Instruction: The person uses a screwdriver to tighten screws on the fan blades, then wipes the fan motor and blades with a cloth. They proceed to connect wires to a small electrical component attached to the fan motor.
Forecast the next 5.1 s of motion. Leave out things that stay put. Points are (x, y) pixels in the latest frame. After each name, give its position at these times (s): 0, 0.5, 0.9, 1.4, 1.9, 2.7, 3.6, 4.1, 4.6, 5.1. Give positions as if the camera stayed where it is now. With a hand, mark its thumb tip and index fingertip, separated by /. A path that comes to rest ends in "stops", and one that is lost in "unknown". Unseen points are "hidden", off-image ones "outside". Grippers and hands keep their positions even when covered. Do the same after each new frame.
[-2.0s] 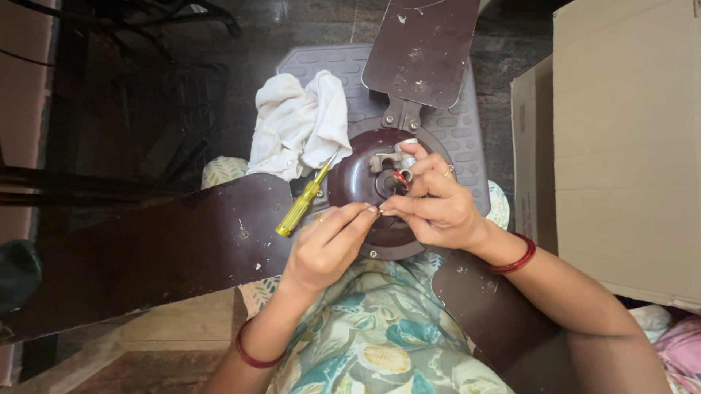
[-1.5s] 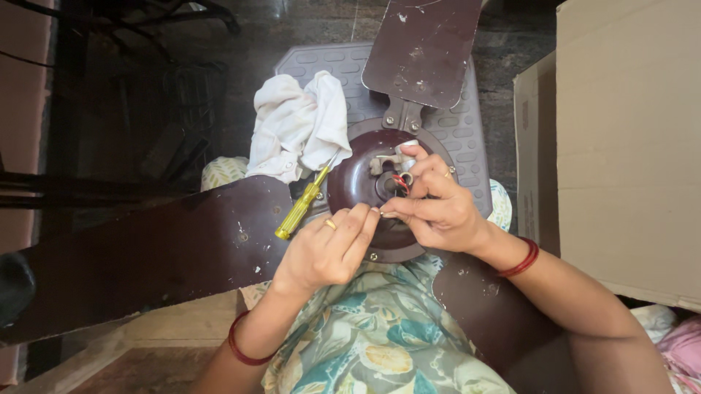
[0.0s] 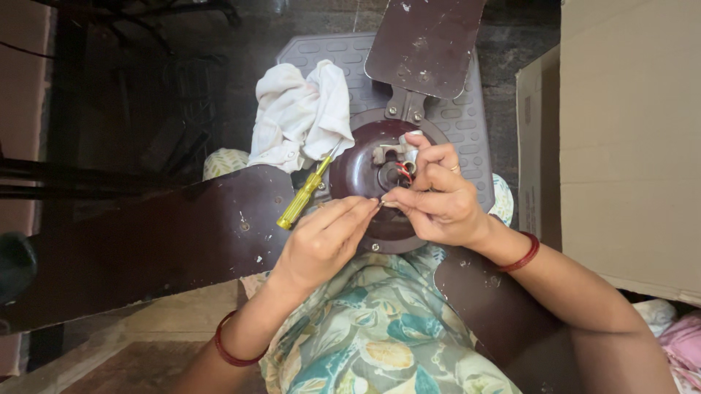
white capacitor with bracket and wire leads: (410, 150) (410, 150) (409, 149) (411, 150) (413, 147) (417, 139) (415, 138) (426, 149) (434, 155) (441, 165)
left hand: (369, 215)/(372, 199) (374, 215)/(373, 201) (373, 214)/(373, 199) (377, 215)/(370, 212) (373, 210)/(363, 218) (364, 209)/(371, 210) (364, 228)/(362, 209) (375, 228)/(376, 220) (382, 224)/(389, 219) (378, 225)/(386, 222)
right hand: (390, 202)/(386, 197) (391, 203)/(385, 197) (391, 203)/(385, 197) (391, 205)/(384, 200) (388, 207)/(382, 207) (430, 195)/(416, 177) (454, 211)/(425, 204) (407, 217)/(406, 210) (399, 219)/(399, 211) (395, 227)/(392, 219)

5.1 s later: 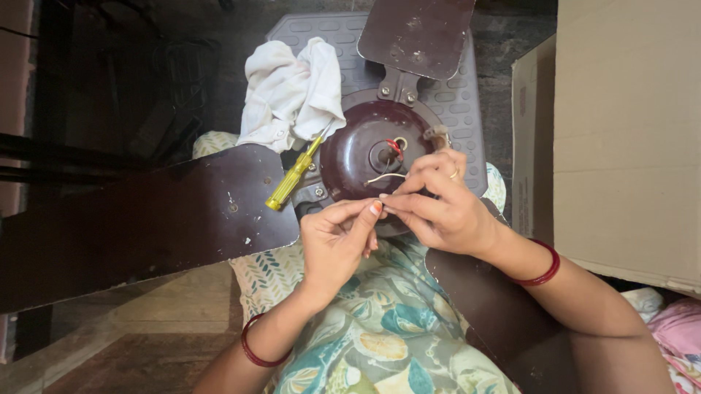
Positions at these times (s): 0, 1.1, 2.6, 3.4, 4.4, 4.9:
left hand: (374, 208)/(382, 205) (354, 218)/(368, 200) (373, 220)/(380, 221) (376, 218)/(371, 209) (375, 216)/(378, 222) (380, 220)/(373, 211)
right hand: (391, 211)/(389, 202) (387, 211)/(388, 205) (398, 209)/(395, 212) (392, 209)/(395, 207) (405, 207)/(397, 210) (399, 204)/(398, 209)

